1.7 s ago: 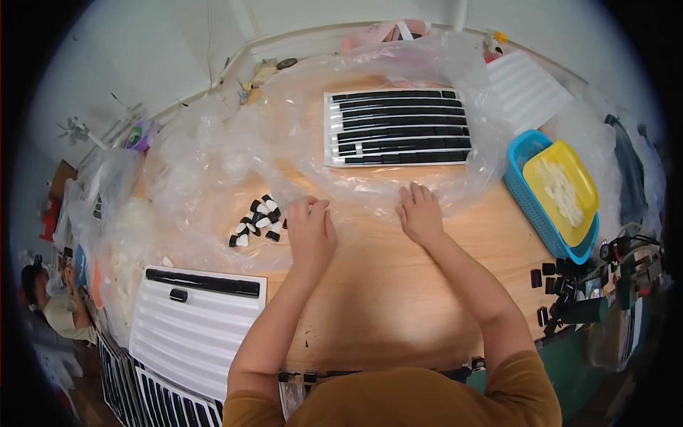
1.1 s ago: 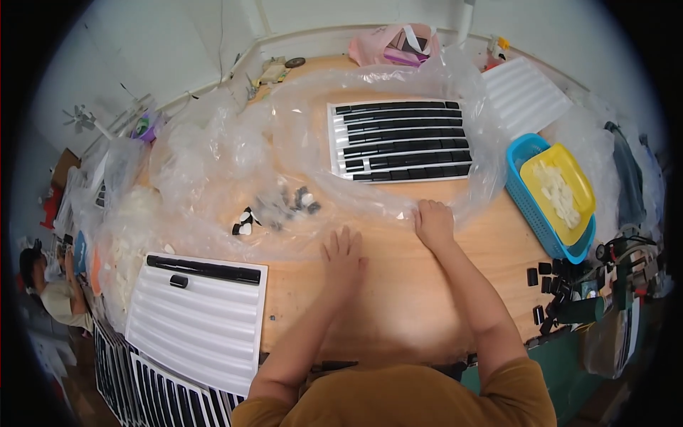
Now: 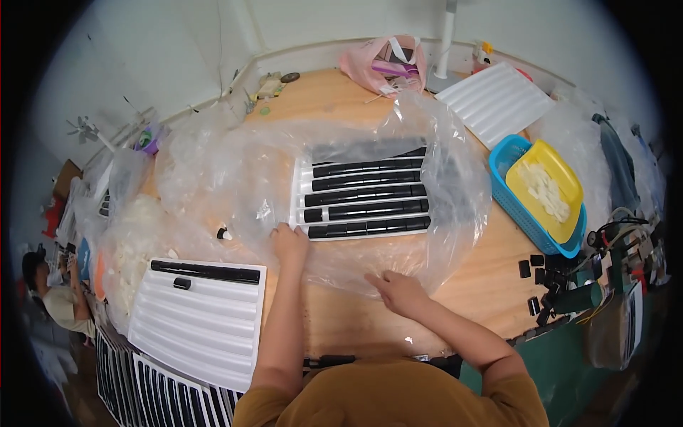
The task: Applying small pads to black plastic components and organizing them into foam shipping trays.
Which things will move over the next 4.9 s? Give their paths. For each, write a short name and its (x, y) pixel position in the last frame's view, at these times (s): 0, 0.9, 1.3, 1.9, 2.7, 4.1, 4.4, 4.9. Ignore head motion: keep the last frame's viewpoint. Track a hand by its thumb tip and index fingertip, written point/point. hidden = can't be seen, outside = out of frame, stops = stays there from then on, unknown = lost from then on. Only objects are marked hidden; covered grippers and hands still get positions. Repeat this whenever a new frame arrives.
white tray full of black components: (365, 194) (367, 189) (364, 223) (368, 267) (394, 274) stops
empty clear plastic bag: (374, 192) (372, 172) (381, 168) (400, 164) (329, 147) (301, 84) (289, 95) (289, 95)
clear plastic bag with black and white parts: (219, 197) (219, 197) (219, 197) (219, 197) (219, 197) (219, 197) (229, 206) (244, 198)
left hand: (295, 229)/(287, 227) (291, 224)/(294, 223) (280, 285)/(275, 267) (271, 338)/(263, 297) (301, 208)/(268, 184) (242, 268)/(231, 250) (273, 201)/(270, 205) (326, 195)/(326, 181)
right hand: (383, 291)/(370, 277) (379, 256)/(376, 238) (421, 212)/(419, 192) (436, 135)/(438, 123) (320, 152)/(313, 163) (316, 99)/(310, 87) (329, 206)/(326, 194) (393, 287)/(395, 245)

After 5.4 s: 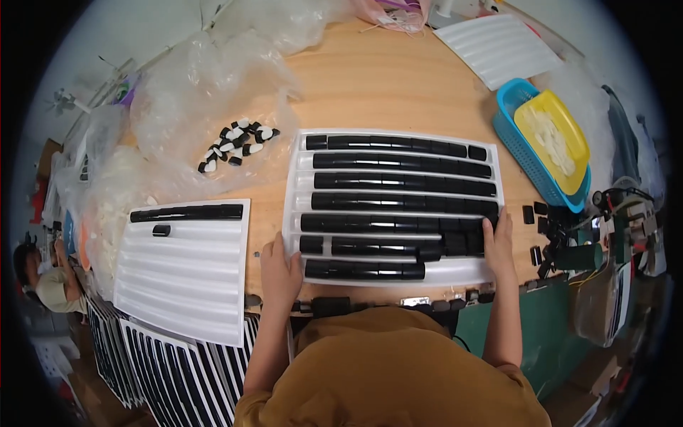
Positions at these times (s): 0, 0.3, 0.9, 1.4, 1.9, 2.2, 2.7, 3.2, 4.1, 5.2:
white tray full of black components: (397, 205) (390, 203) (389, 202) (357, 224) (357, 224) (357, 224) (357, 224) (357, 224) (357, 224) (324, 119)
mostly empty white tray with a row of black components: (181, 267) (181, 267) (181, 267) (176, 272) (197, 252) (191, 263) (260, 228) (305, 215) (406, 198) (363, 76)
clear plastic bag with black and white parts: (229, 123) (229, 123) (229, 123) (229, 123) (229, 123) (229, 123) (229, 123) (229, 123) (229, 123) (212, 124)
left hand: (295, 253)/(279, 232) (292, 264)/(278, 242) (282, 279)/(264, 257) (235, 294)/(230, 283) (136, 285)/(126, 283) (120, 290)/(124, 294) (151, 274)/(153, 280) (193, 266)/(193, 269) (295, 214)/(296, 208) (251, 175)/(246, 164)
right hand: (486, 221)/(505, 207) (477, 193)/(493, 179) (442, 242)/(444, 221) (278, 260)/(274, 259) (246, 231)/(245, 219) (250, 219)/(248, 199) (321, 182)/(313, 156) (383, 170)/(376, 143) (502, 183)/(512, 161) (387, 116)/(360, 94)

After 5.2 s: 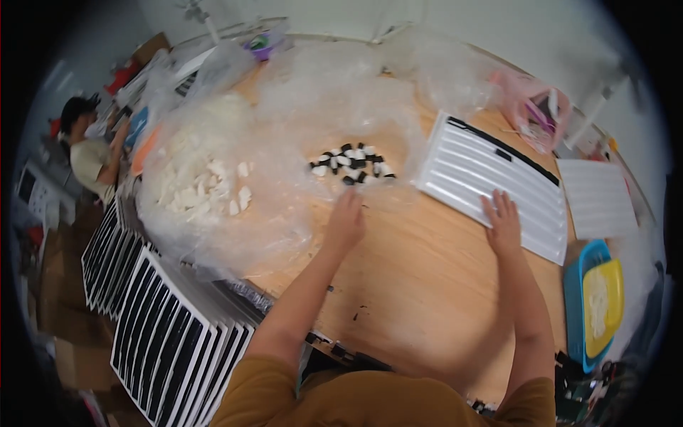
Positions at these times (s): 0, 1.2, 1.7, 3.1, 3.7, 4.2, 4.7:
white tray full of black components: (454, 207) hidden hidden hidden hidden hidden (533, 210)
mostly empty white tray with a row of black components: (496, 184) (535, 178) stops
clear plastic bag with black and white parts: (347, 141) (452, 218) (470, 244) (419, 233) stops
left hand: (359, 210)/(361, 199) (444, 311)/(455, 304) (389, 246)/(386, 221) (380, 266)/(374, 244) (378, 259)/(372, 237) (353, 254)/(358, 234) (349, 254)/(351, 233)
right hand: (494, 227)/(486, 197) (482, 264)/(499, 256) (512, 308)/(533, 293) (511, 292)/(534, 288) (510, 298)/(528, 289) (508, 305)/(531, 298) (506, 305)/(528, 296)

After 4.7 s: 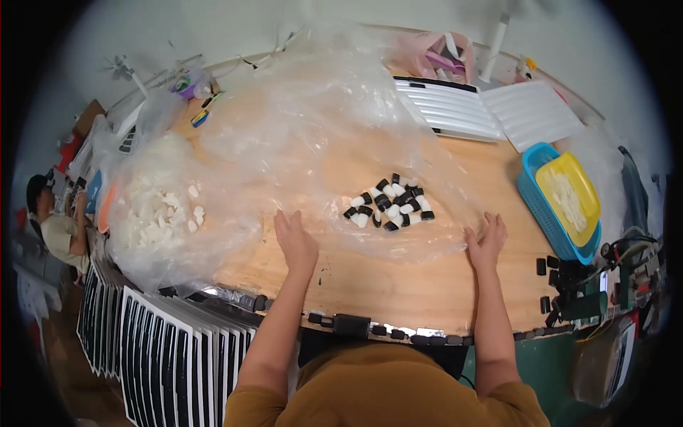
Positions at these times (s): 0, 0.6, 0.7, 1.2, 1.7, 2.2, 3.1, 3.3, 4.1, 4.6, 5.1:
clear plastic bag with black and white parts: (368, 176) (368, 176) (368, 176) (368, 176) (368, 176) (368, 176) (368, 176) (368, 176) (368, 176) (385, 180) (306, 157)
left hand: (302, 232)/(297, 212) (311, 226)/(299, 208) (312, 226)/(299, 209) (311, 223)/(297, 207) (288, 269)/(265, 255) (266, 329)/(247, 319) (246, 379)/(238, 378) (247, 381)/(242, 381) (267, 338)/(264, 332) (373, 244)/(369, 215) (288, 208)/(272, 192)
right hand: (470, 230)/(489, 214) (478, 226)/(491, 211) (479, 225)/(491, 211) (482, 225)/(491, 212) (492, 208)/(506, 202) (492, 204)/(500, 203) (464, 180)/(472, 176) (466, 176)/(475, 172) (495, 208)/(501, 199) (488, 229)/(499, 219) (402, 204)/(402, 196)

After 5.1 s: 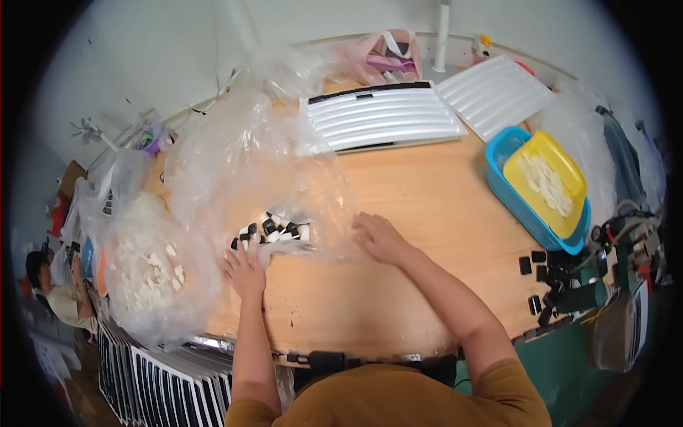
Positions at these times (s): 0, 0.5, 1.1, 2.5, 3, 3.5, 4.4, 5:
white tray full of black components: (382, 145) (370, 145) (372, 148) hidden (316, 184) stops
mostly empty white tray with a row of black components: (382, 115) (370, 114) (376, 118) (394, 248) (395, 242) (376, 218) (381, 246) (373, 251)
clear plastic bag with black and white parts: (261, 203) (243, 193) (228, 191) stops
left hand: (258, 254)/(240, 241) (241, 240)/(221, 237) (237, 237)/(219, 232) (293, 272)/(292, 274) (297, 253)/(301, 246) (271, 214)/(268, 187) (263, 215)/(265, 217) (301, 170)/(299, 164)
right hand: (362, 233)/(362, 223) (400, 146)/(401, 140) (394, 152)/(395, 152) (422, 317)/(426, 312) (503, 237)/(512, 235) (503, 195)/(506, 193) (454, 186)/(465, 184) (318, 165)/(320, 150)

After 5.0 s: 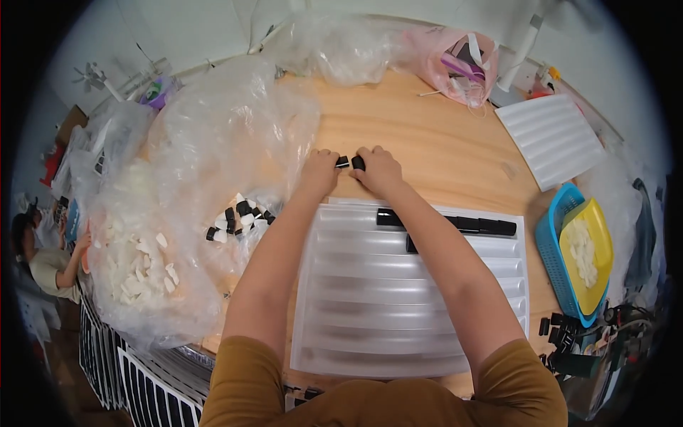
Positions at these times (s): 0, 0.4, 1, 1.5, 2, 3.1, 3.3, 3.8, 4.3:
white tray full of black components: (352, 201) (352, 201) (352, 201) (352, 201) (371, 176) (431, 213) stops
mostly empty white tray with a row of black components: (411, 288) (411, 288) (411, 288) (417, 289) (421, 256) (400, 353) (396, 355) (390, 356) (382, 358)
small black plastic component: (340, 162) (350, 185) (362, 244) (371, 241) (378, 212) (354, 309) (351, 313) (352, 321) (342, 329)
small black plastic component: (359, 162) (378, 219) (395, 246) (395, 246) (407, 217) (390, 325) (383, 328) (379, 333) (369, 340)
left hand: (337, 170)/(335, 162) (339, 186)/(341, 176) (354, 249)/(358, 238) (306, 260)/(294, 249) (318, 248)/(308, 241) (289, 341)/(287, 329) (290, 346)/(288, 336) (294, 361)/(286, 348) (290, 378)/(288, 361)
right hand: (359, 170)/(364, 152) (379, 227)/(378, 206) (491, 248)/(492, 244) (521, 272)/(525, 273) (514, 248)/(520, 248) (508, 351)/(510, 352) (499, 354)/(506, 345) (504, 343)/(506, 332) (505, 320)/(509, 309)

